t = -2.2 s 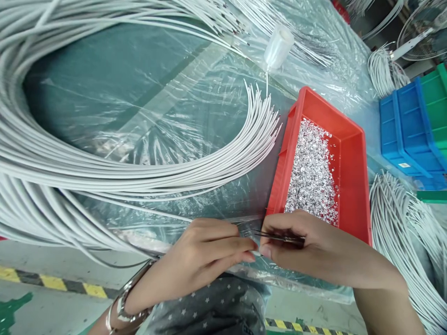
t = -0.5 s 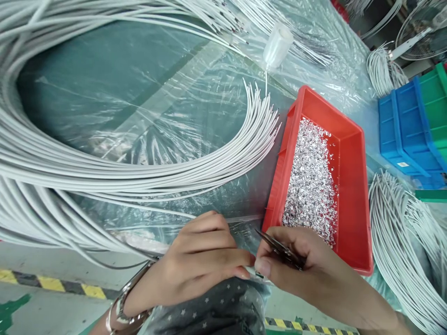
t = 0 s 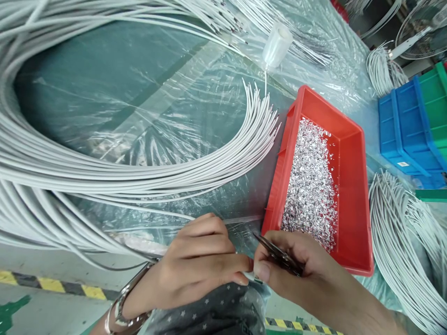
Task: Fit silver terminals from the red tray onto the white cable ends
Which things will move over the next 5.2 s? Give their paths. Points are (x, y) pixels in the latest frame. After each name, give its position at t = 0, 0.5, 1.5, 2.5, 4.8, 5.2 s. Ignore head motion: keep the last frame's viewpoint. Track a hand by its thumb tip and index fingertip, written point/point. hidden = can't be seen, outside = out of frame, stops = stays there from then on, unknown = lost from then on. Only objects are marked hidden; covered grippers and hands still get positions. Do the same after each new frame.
dark metal thread snips: (279, 254) (286, 254) (287, 271) (295, 270) hidden (395, 240)
white cable: (249, 275) (247, 270) (240, 244) (247, 242) hidden hidden
white cable: hidden hidden hidden hidden (230, 212) (299, 196)
left hand: (247, 274)/(252, 269) (247, 273)/(250, 264) (244, 245)/(246, 251) (244, 243)/(252, 240) (242, 222)/(214, 227) (314, 230)/(289, 226)
right hand: (248, 266)/(261, 282) (252, 261)/(258, 272) (257, 247)/(251, 258) (262, 248)/(259, 260) unknown

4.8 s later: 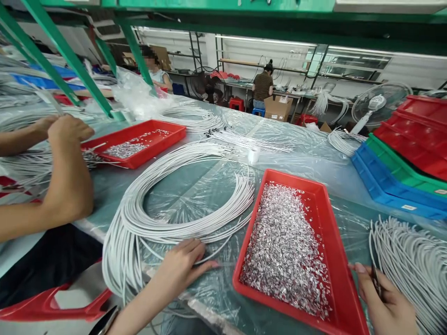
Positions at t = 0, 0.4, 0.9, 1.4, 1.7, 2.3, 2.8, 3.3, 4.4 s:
dark metal thread snips: hidden (374, 287) (308, 285) (269, 263) (270, 261) (264, 262) (263, 264) (262, 269) (276, 288)
white cable: (213, 254) (227, 224) (250, 249) (248, 255) (251, 257) (251, 258) (251, 261) (250, 268) (254, 267)
left hand: (219, 262)/(202, 267) (225, 236)/(231, 247) (250, 251)/(256, 258) (243, 256)/(245, 277) (244, 258)/(248, 257) (245, 262)/(247, 270) (246, 263)/(249, 269) (248, 269)/(249, 277) (253, 267)/(253, 281)

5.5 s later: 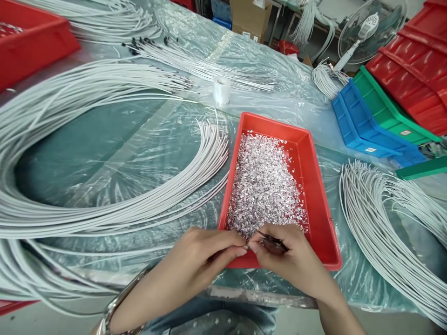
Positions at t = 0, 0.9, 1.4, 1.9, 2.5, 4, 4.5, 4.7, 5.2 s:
dark metal thread snips: (273, 242) (270, 243) (270, 243) (269, 245) (276, 248) (274, 249) (301, 231) (310, 231) (337, 211)
white cable: (245, 247) (243, 259) (243, 258) (242, 258) (237, 239) (235, 233) (229, 294) hidden hidden
left hand: (241, 248)/(246, 256) (239, 259)/(243, 265) (237, 258)/(241, 264) (237, 258)/(241, 263) (234, 240)/(226, 256) (232, 233)/(223, 253) (232, 284)/(226, 300) (204, 326)/outside (184, 322)/(191, 317)
right hand: (252, 245)/(255, 257) (246, 259)/(252, 266) (245, 256)/(253, 264) (246, 253)/(255, 265) (248, 245)/(246, 245) (251, 240)/(248, 247) (277, 221)/(274, 221) (284, 221)/(294, 236) (314, 204)/(325, 215)

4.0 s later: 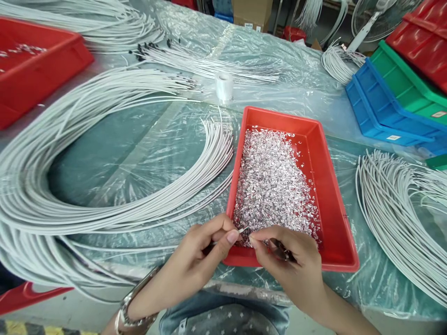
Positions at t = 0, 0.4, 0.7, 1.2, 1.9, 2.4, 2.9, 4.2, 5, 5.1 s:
dark metal thread snips: (281, 248) (311, 230) (321, 230) (354, 207) (350, 206) (348, 208) (342, 222) (273, 231) (269, 232) (269, 232)
white cable: (240, 232) (235, 293) hidden hidden hidden hidden hidden hidden hidden hidden
white cable: hidden hidden hidden hidden (212, 192) (227, 174) (241, 199) (248, 230) stops
left hand: (237, 231)/(228, 251) (237, 284)/(232, 299) (216, 319)/(210, 328) (193, 317)/(201, 312) (207, 192)/(205, 184) (216, 189)/(225, 185) (236, 208)/(249, 207) (240, 227)/(246, 258) (240, 227)/(242, 261) (239, 228)/(242, 260)
right hand: (257, 239)/(254, 246) (284, 219)/(281, 219) (292, 218)/(304, 235) (327, 200)/(339, 212) (328, 197)/(344, 215) (329, 198)/(338, 214) (319, 212)/(328, 231) (260, 231)/(257, 225) (253, 236)/(251, 231) (252, 236)/(251, 233)

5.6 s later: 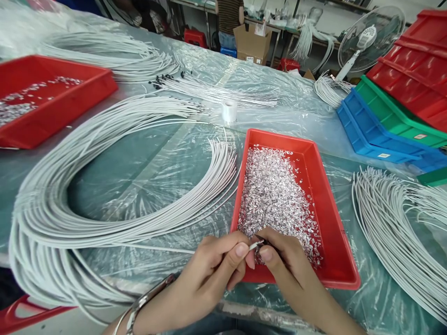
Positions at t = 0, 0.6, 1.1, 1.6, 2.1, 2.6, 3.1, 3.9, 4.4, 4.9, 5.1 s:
dark metal thread snips: (269, 248) (277, 256) (302, 246) (301, 267) (297, 279) (297, 276) (295, 275) (295, 275) (294, 276) (291, 282) (290, 284)
white cable: (253, 246) (259, 257) (258, 251) (256, 255) (266, 259) (269, 263) (269, 264) (267, 275) (267, 281) (266, 287) (266, 288)
left hand: (247, 245)/(247, 275) (251, 259)/(251, 276) (251, 248)/(250, 277) (262, 258)/(258, 268) (261, 261)/(263, 278) (262, 260)/(256, 281) (262, 258)/(261, 278) (261, 271)/(270, 280) (261, 277)/(265, 290) (262, 280)/(263, 293) (261, 282)/(260, 295)
right hand: (255, 246)/(257, 267) (258, 258)/(257, 274) (273, 252)/(273, 240) (277, 258)/(267, 253) (275, 272)/(271, 268) (277, 269)/(274, 271) (276, 275)/(275, 272) (273, 280)/(274, 280) (273, 285)/(272, 284) (271, 293)/(272, 289) (272, 297)/(271, 289)

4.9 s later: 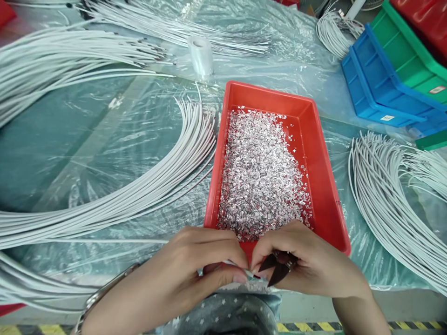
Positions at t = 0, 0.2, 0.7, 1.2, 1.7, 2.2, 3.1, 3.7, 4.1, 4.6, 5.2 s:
dark metal thread snips: (279, 265) (278, 267) (293, 260) (282, 247) (281, 255) (283, 260) (279, 263) (284, 261) (285, 267) (320, 217) (312, 217)
white cable: (249, 274) (249, 275) (234, 234) (235, 239) (235, 239) (235, 237) (235, 237) (236, 241) (236, 237) (231, 232) (238, 244)
left hand: (244, 266)/(245, 282) (243, 269)/(241, 285) (229, 233)/(233, 258) (233, 239)/(232, 265) (232, 236)/(232, 264) (232, 234)/(234, 262) (233, 234)/(233, 264) (236, 238)/(238, 255) (241, 237)/(241, 253) (231, 225)/(235, 258) (239, 253)/(245, 249)
right hand: (255, 279)/(256, 276) (256, 281)/(254, 276) (247, 243)/(252, 243) (245, 239)/(242, 246) (247, 238)/(241, 252) (247, 237)/(243, 247) (248, 239)/(240, 251) (249, 241)/(246, 255) (251, 251)/(247, 270) (292, 203)/(299, 225) (287, 206)/(287, 214)

